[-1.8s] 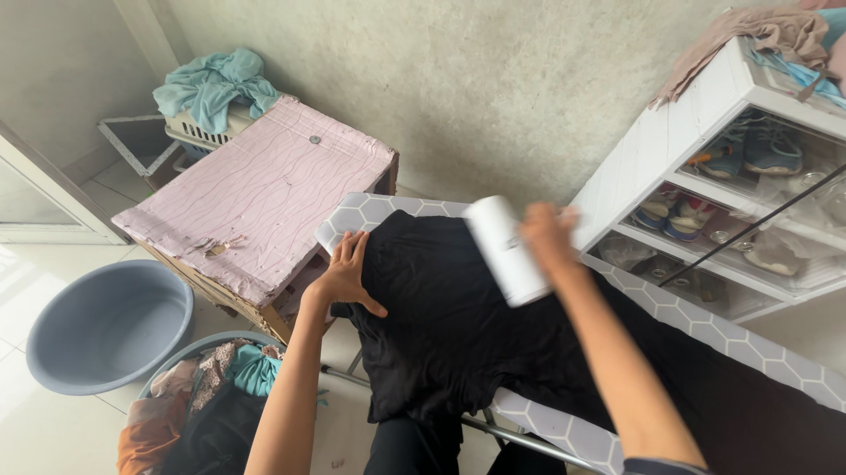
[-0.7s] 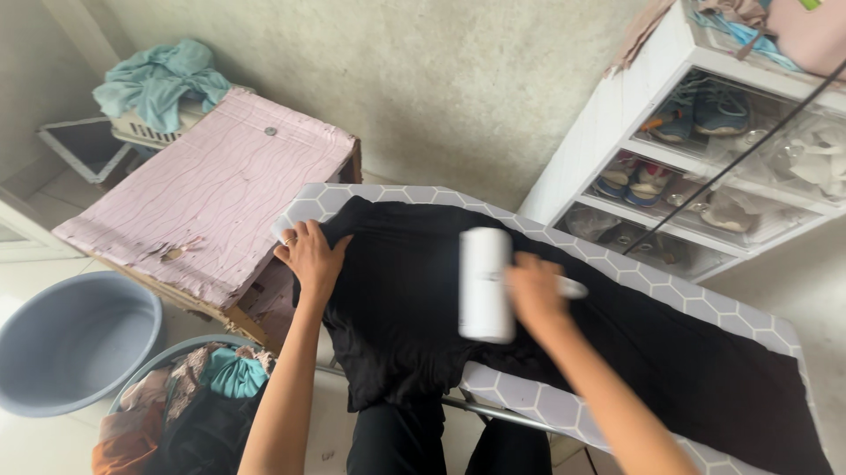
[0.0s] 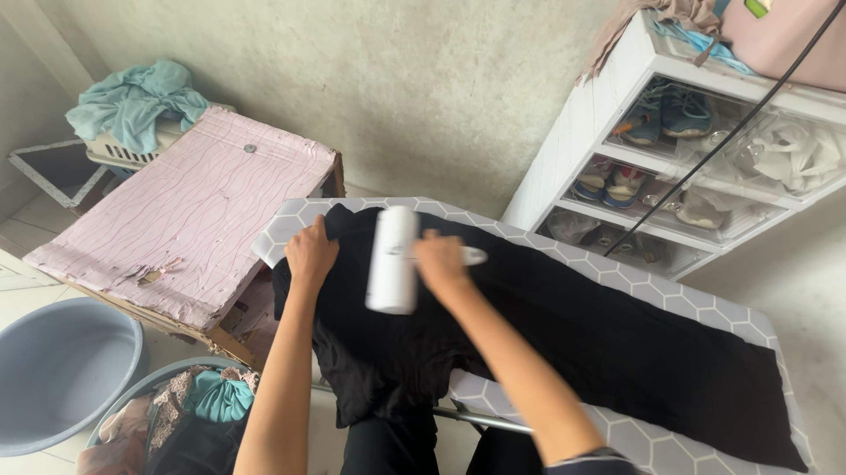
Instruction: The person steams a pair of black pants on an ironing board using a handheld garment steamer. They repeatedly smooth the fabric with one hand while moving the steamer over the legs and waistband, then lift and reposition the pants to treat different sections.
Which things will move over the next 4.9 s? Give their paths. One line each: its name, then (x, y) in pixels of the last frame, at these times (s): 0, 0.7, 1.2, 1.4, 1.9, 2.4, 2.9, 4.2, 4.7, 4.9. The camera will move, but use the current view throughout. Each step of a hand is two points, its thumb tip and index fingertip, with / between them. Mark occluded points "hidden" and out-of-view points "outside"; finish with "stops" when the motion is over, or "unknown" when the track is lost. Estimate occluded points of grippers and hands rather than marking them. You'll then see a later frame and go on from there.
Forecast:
white handheld garment steamer: (395, 259) (427, 268) (519, 246) (422, 267) (506, 236) (534, 256) (464, 239) (607, 303) (500, 286) (424, 290)
left hand: (331, 240)/(319, 225) (385, 252)/(390, 228) (394, 261)/(385, 218) (403, 267)/(378, 212) (395, 271)/(370, 208) (395, 271)/(370, 208) (405, 232)/(393, 214) (401, 389)/(428, 319) (399, 287)/(374, 272) (381, 267)/(372, 270)
right hand: (425, 254)/(426, 254) (455, 251)/(456, 253) (537, 236)/(540, 237) (448, 247)/(447, 246) (524, 226)/(524, 226) (557, 253)/(560, 254) (495, 236)/(498, 236) (635, 318)/(632, 310) (533, 283)/(531, 283) (458, 282)/(454, 278)

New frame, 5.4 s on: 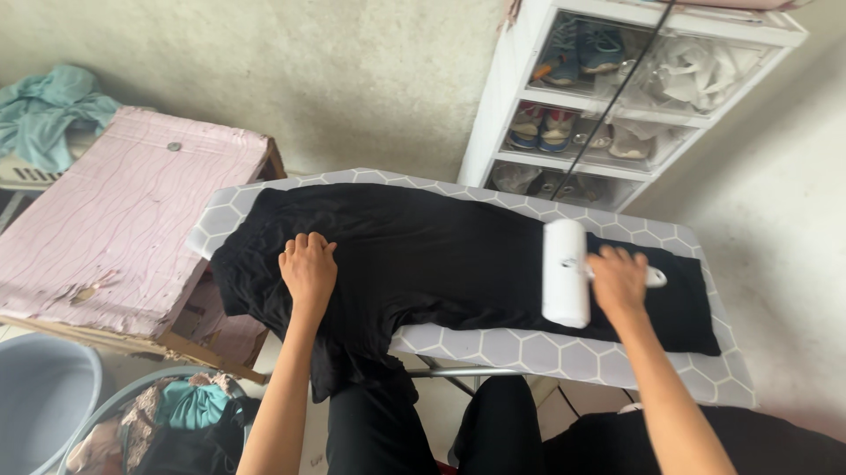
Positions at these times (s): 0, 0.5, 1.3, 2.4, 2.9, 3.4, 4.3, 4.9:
white handheld garment steamer: (567, 272) (403, 266) (464, 284) (651, 296) (531, 259) (502, 189) (500, 171) (497, 172)
left hand: (332, 243)/(322, 250) (328, 242)/(316, 249) (448, 310)/(435, 256) (432, 326)/(439, 262) (483, 310)/(446, 258) (495, 319)/(439, 260) (363, 233)/(365, 229) (359, 178)/(358, 182)
right hand: (598, 269)/(586, 264) (430, 253)/(427, 253) (490, 262)/(486, 262) (680, 299)/(670, 297) (528, 293)/(563, 268) (495, 208)/(506, 177) (489, 195)/(506, 166) (487, 194)/(503, 167)

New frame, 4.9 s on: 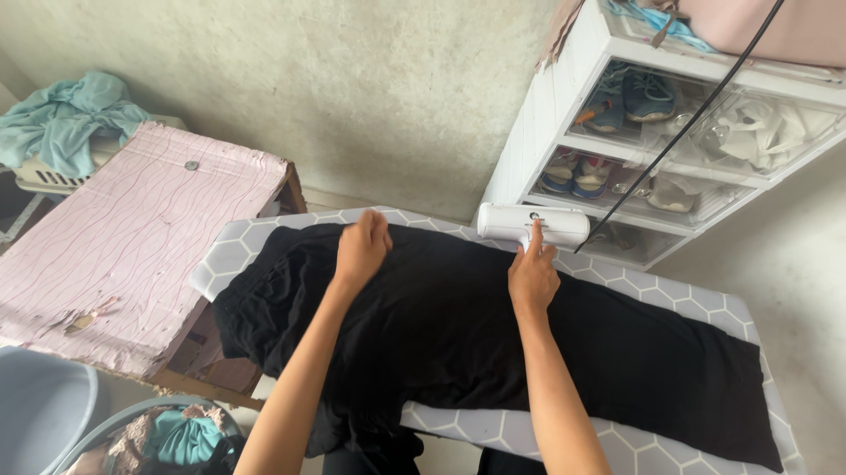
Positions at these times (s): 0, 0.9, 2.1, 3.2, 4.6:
white handheld garment steamer: (533, 226) (427, 292) (640, 328) (561, 321) (736, 422)
black pants: (456, 319) (456, 319) (456, 319) (465, 341) (466, 336)
left hand: (383, 222)/(382, 225) (390, 277)/(395, 251) (422, 255)/(418, 231) (414, 259)/(417, 246) (487, 407)/(488, 327)
right hand: (520, 248)/(541, 221) (454, 277)/(427, 249) (674, 335)/(667, 295) (584, 325)/(580, 288) (775, 443)/(766, 393)

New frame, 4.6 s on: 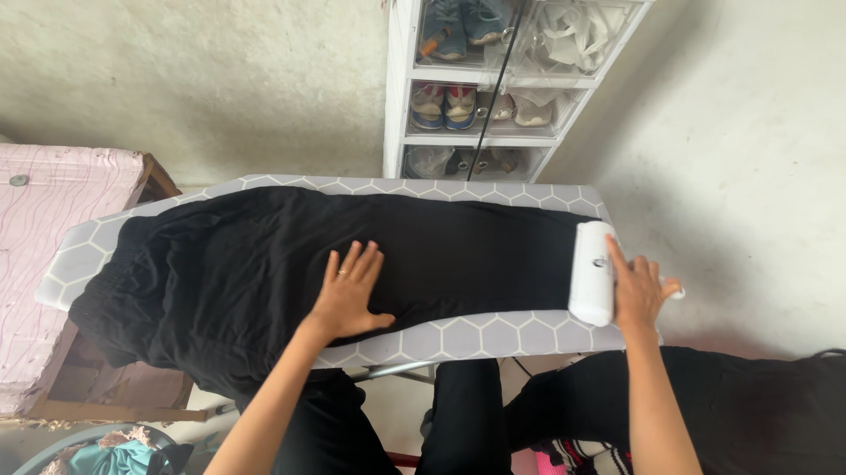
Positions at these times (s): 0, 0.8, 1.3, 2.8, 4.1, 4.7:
white handheld garment steamer: (594, 273) (608, 285) (428, 224) (471, 187) (420, 244) (492, 215)
left hand: (389, 322)/(375, 255) (383, 317)/(381, 307) (391, 301)/(393, 297) (366, 243)/(345, 214) (373, 230)/(344, 201) (363, 225)/(334, 197)
right hand: (621, 278)/(608, 243) (637, 290)/(632, 252) (454, 207)/(427, 182) (486, 174)/(461, 157) (438, 222)/(412, 212) (516, 209)/(498, 182)

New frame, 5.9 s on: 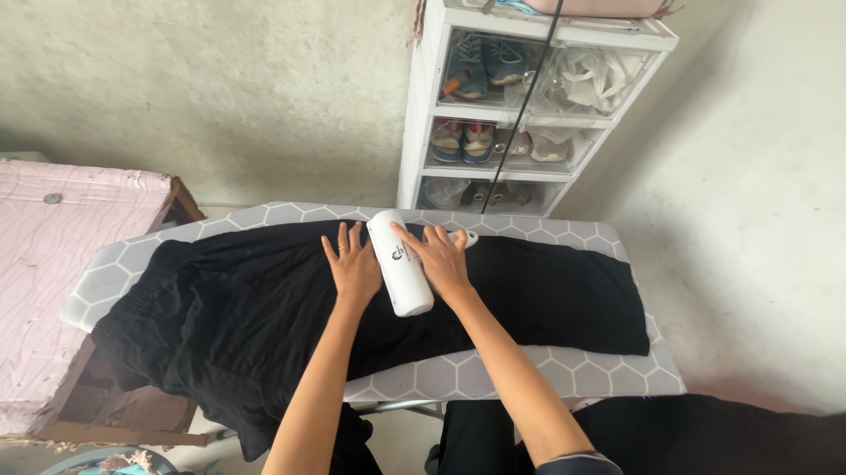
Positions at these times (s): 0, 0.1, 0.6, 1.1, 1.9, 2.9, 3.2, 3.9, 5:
white handheld garment steamer: (402, 261) (420, 259) (581, 274) (444, 229) (449, 226) (450, 225) (449, 225) (447, 225) (468, 223)
left hand: (376, 251)/(372, 231) (371, 245)/(367, 223) (376, 247)/(379, 233) (406, 243)/(404, 240) (395, 216)/(399, 216) (382, 201)/(384, 200) (400, 242)/(401, 240) (404, 245)/(399, 242) (370, 242)/(352, 226)
right hand: (427, 245)/(398, 226) (442, 245)/(413, 223) (607, 277)/(600, 242) (453, 224)/(464, 198) (455, 221)/(473, 196) (453, 221)/(473, 195) (452, 221)/(473, 195) (455, 221)/(473, 196) (479, 220)/(487, 206)

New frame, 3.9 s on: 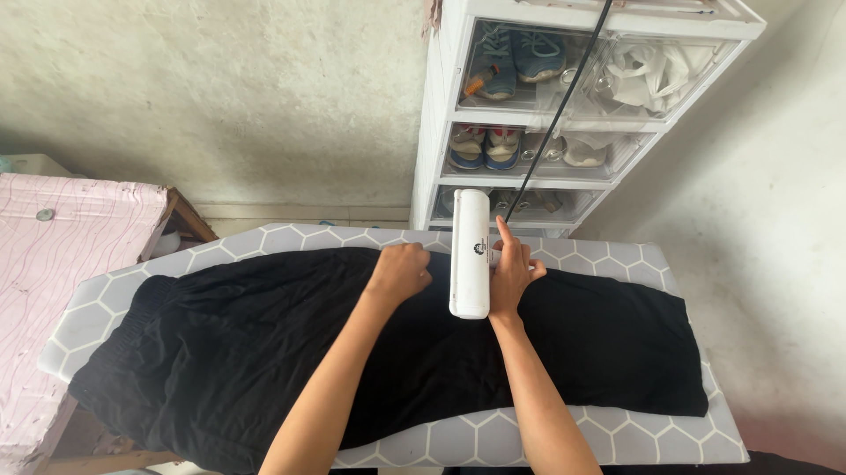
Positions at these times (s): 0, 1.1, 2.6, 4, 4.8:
white handheld garment steamer: (471, 253) (494, 248) (516, 336) (434, 317) (525, 294)
black pants: (383, 346) (383, 346) (365, 360) (355, 359) (355, 359)
left hand: (420, 270)/(415, 268) (383, 267)/(363, 248) (325, 452)/(334, 447) (315, 290)/(302, 263) (309, 289)/(298, 264)
right hand: (479, 247)/(501, 221) (507, 245)/(517, 230) (553, 346)/(542, 327) (462, 308)/(466, 305) (551, 288)/(557, 288)

